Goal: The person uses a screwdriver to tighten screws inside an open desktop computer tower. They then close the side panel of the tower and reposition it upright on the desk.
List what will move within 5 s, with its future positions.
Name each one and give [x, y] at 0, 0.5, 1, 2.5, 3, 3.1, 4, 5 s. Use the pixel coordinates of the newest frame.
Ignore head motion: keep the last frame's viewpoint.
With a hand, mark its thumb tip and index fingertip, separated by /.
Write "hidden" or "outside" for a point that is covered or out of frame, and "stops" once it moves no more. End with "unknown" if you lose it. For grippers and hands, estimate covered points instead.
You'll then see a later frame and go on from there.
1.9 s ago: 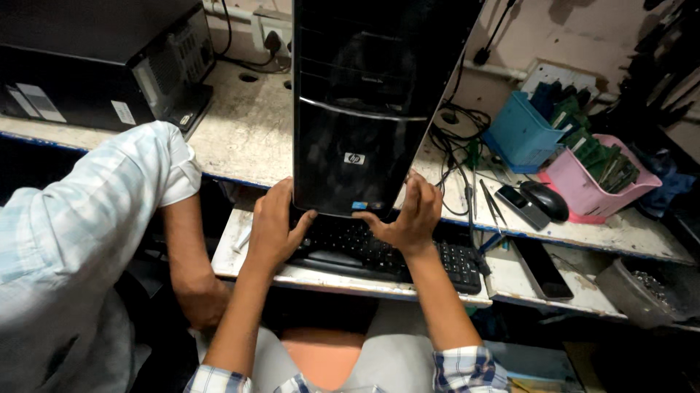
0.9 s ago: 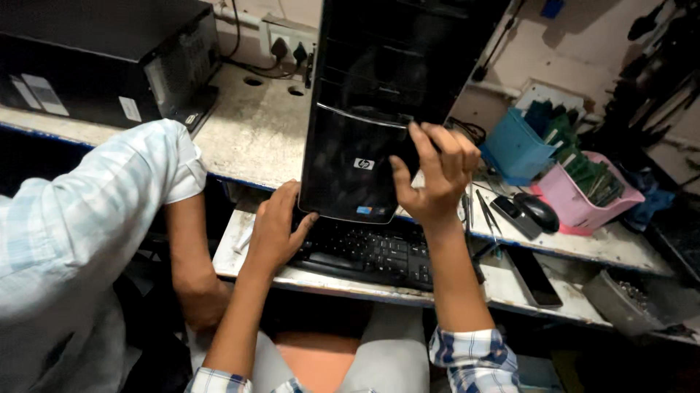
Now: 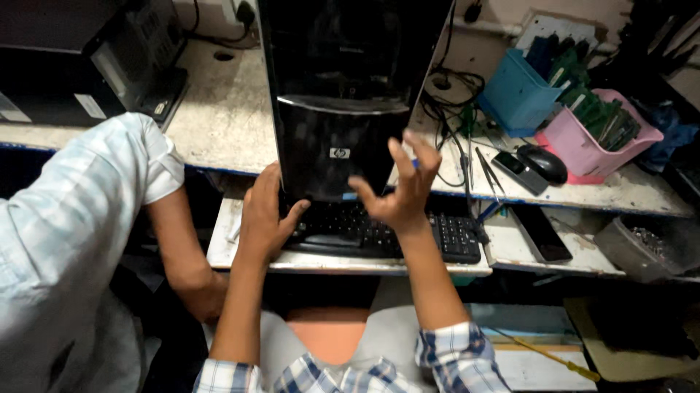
black HP computer tower: [348, 82] [350, 80] [353, 69] [354, 58] [360, 64] [360, 64] [362, 58] [365, 61]
left hand: [308, 203]/[280, 163] [307, 204]/[283, 165] [304, 203]/[280, 166] [301, 207]/[276, 172] [342, 194]/[359, 148] [355, 183]/[378, 117] [304, 206]/[279, 171] [305, 207]/[279, 171]
right hand: [348, 179]/[390, 141] [347, 209]/[402, 153] [348, 204]/[395, 161] [358, 133]/[379, 109] [347, 201]/[392, 156] [343, 215]/[391, 171] [345, 202]/[390, 171] [373, 135]/[402, 97]

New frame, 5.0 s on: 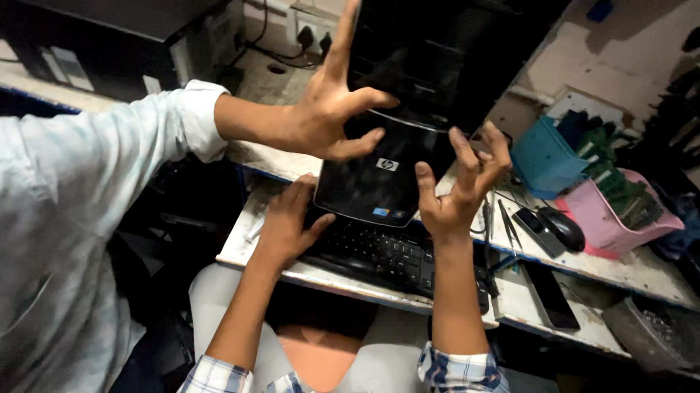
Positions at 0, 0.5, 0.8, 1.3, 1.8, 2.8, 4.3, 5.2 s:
right hand: [417, 160]/[452, 130] [411, 169]/[438, 147] [379, 213]/[443, 175] [359, 225]/[392, 204] [360, 216]/[385, 208] [398, 166]/[415, 144] [472, 129]/[511, 97] [474, 158]/[518, 85]

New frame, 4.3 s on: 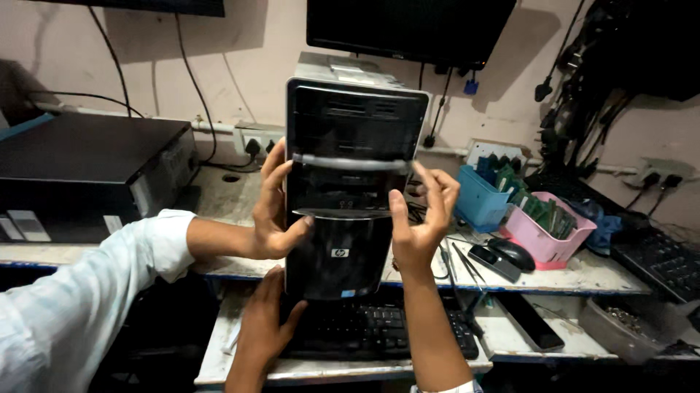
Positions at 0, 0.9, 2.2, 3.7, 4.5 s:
black HP computer tower: [350, 180] [351, 180] [351, 178] [338, 181] [285, 188]
left hand: [304, 301]/[279, 267] [303, 299]/[277, 265] [302, 299]/[277, 265] [305, 295]/[288, 261] [314, 297]/[300, 280]
right hand: [391, 196]/[410, 168] [392, 218]/[410, 159] [435, 231]/[446, 151] [377, 344]/[386, 322] [455, 265]/[466, 255]

